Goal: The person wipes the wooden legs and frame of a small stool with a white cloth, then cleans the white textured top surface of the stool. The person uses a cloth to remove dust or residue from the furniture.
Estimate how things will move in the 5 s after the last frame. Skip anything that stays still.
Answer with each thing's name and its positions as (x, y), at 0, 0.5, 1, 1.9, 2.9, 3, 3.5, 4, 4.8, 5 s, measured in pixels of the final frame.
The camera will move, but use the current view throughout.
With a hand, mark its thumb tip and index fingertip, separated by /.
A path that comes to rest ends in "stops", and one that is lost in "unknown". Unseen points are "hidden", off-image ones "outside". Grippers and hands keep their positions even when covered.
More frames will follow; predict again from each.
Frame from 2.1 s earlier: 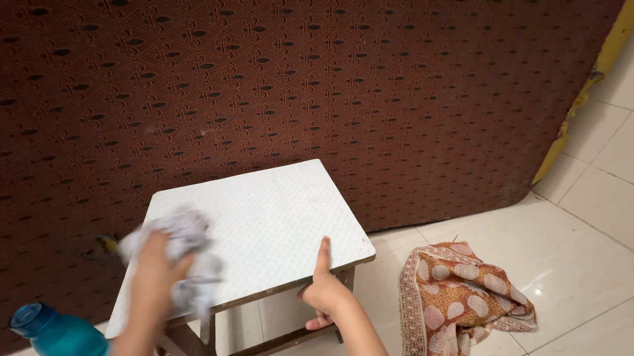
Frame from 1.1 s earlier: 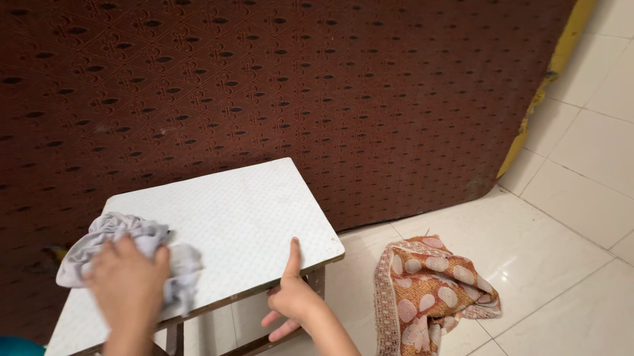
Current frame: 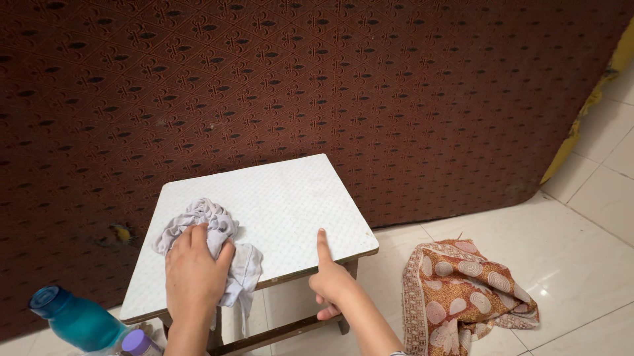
white cleaning cloth: (213, 245) (313, 220) (309, 221) (211, 230) (184, 245) (240, 266) (172, 288) (217, 244) (250, 236) (203, 220)
left hand: (229, 243)/(202, 225) (316, 231)/(317, 209) (313, 231)/(315, 208) (241, 229)/(196, 222) (221, 249)/(199, 227) (231, 275)/(226, 241) (186, 302)/(173, 264) (242, 259)/(228, 238) (241, 239)/(248, 221) (240, 230)/(225, 211)
right hand: (321, 287)/(327, 233) (314, 270)/(328, 223) (319, 274)/(326, 222) (340, 286)/(314, 234) (328, 285)/(311, 238) (328, 281)/(310, 233) (331, 307)/(319, 247) (325, 302)/(316, 239) (329, 288)/(309, 240) (330, 288)/(305, 240)

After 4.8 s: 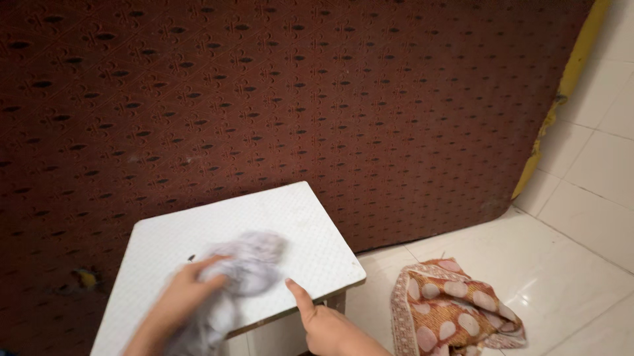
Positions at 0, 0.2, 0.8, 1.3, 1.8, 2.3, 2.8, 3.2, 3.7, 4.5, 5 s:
white cleaning cloth: (236, 277) (183, 263) (190, 269) (265, 257) (243, 256) (188, 266) (162, 300) (143, 308) (146, 318) (176, 316) (186, 287)
left hand: (226, 282)/(232, 260) (224, 270)/(208, 251) (216, 281)/(197, 260) (281, 259)/(246, 240) (259, 252)/(235, 232) (216, 264)/(182, 246) (174, 306)/(151, 281) (159, 306)/(134, 289) (160, 316)/(134, 299) (182, 334)/(152, 294) (211, 301)/(198, 271)
right hand: (323, 328)/(299, 276) (324, 328)/(295, 276) (312, 337)/(303, 276) (316, 339)/(304, 274) (326, 334)/(298, 272) (325, 316)/(301, 264) (323, 327)/(305, 269) (317, 327)/(298, 270) (318, 322)/(298, 271) (318, 333)/(295, 272) (318, 330)/(297, 271)

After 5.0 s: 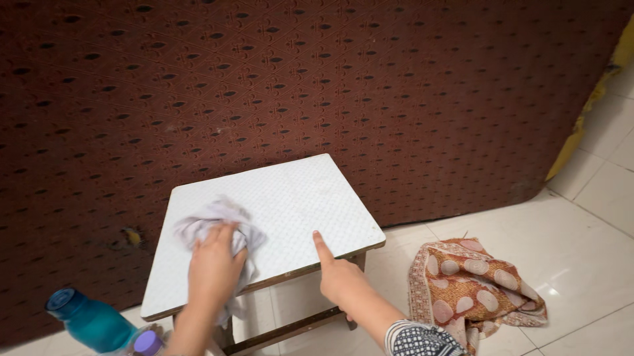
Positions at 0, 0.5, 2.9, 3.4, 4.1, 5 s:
white cleaning cloth: (222, 237) (204, 240) (312, 183) (207, 222) (185, 270) (201, 277)
left hand: (243, 251)/(232, 226) (244, 251)/(228, 226) (333, 185)/(331, 173) (223, 213)/(202, 209) (210, 273)/(200, 269) (241, 263)/(228, 261)
right hand: (338, 283)/(321, 231) (334, 279)/(320, 233) (325, 285)/(313, 241) (333, 284)/(319, 233) (331, 289)/(320, 237) (338, 288)/(317, 237)

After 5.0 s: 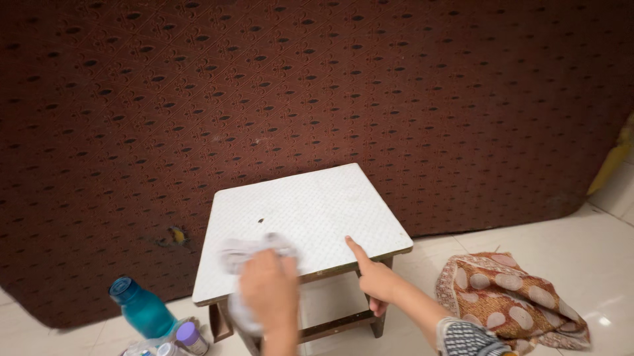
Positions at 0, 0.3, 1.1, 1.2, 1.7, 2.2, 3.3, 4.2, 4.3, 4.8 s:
white cleaning cloth: (256, 265) (307, 248) (345, 235) (340, 238) (322, 240) (375, 219) (354, 233) (359, 232) (352, 235) (341, 245)
left hand: (289, 255)/(278, 253) (329, 248)/(317, 244) (378, 235)/(364, 233) (362, 241)/(347, 238) (339, 244)/(330, 237) (395, 204)/(390, 196) (364, 247)/(364, 233) (376, 243)/(373, 230) (359, 242)/(356, 230) (350, 226)/(346, 213)
right hand: (374, 285)/(354, 237) (379, 284)/(358, 235) (385, 277)/(382, 230) (391, 280)/(383, 230) (403, 278)/(381, 231) (416, 279)/(402, 225) (409, 274)/(401, 228) (412, 272)/(400, 227) stops

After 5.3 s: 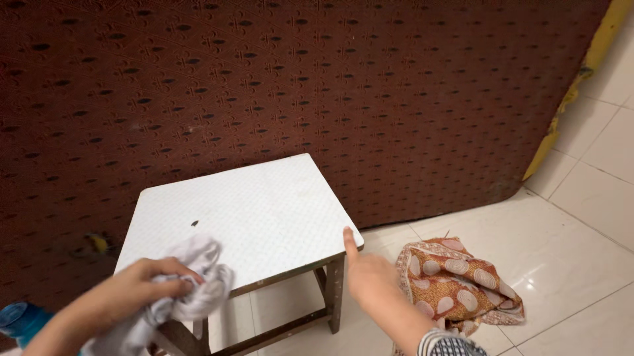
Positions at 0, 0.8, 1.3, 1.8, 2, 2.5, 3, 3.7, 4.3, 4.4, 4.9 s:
white cleaning cloth: (183, 289) (171, 252) (223, 246) (212, 249) (213, 247) (290, 207) (298, 220) (275, 212) (157, 253) (160, 255) (268, 248)
left hand: (190, 278)/(193, 273) (190, 223)/(177, 221) (224, 244)/(221, 228) (225, 242)/(218, 227) (230, 239)/(223, 225) (303, 205)/(297, 189) (309, 211)/(315, 197) (289, 215)/(293, 194) (181, 263)/(172, 248) (195, 258)/(179, 243) (272, 276)/(277, 252)
right hand: (362, 274)/(349, 224) (362, 294)/(352, 237) (367, 285)/(352, 235) (363, 292)/(351, 237) (364, 297)/(352, 235) (366, 284)/(346, 235) (354, 294)/(349, 241) (360, 244)/(365, 203) (345, 270)/(327, 224) (348, 270)/(330, 221) (325, 287)/(303, 233)

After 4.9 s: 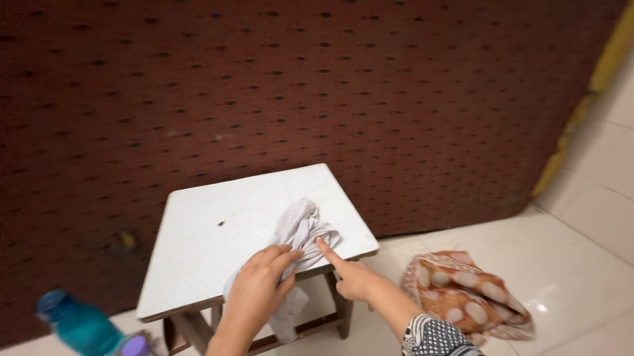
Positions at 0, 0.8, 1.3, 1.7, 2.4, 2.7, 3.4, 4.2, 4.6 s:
white cleaning cloth: (292, 247) (241, 259) (182, 239) (226, 257) (245, 245) (217, 250) (217, 260) (182, 266) (219, 260)
left hand: (296, 272)/(300, 252) (224, 271)/(227, 248) (170, 207)/(149, 195) (245, 221)/(215, 196) (296, 230)/(276, 205) (249, 233)/(231, 209) (241, 260)/(236, 240) (208, 245)/(187, 232) (246, 260)/(245, 239)
right hand: (342, 287)/(321, 237) (324, 305)/(300, 257) (311, 296)/(315, 246) (317, 312)/(312, 245) (328, 313)/(319, 247) (326, 309)/(318, 245) (320, 305)/(318, 242) (336, 299)/(315, 244) (332, 292)/(311, 241)

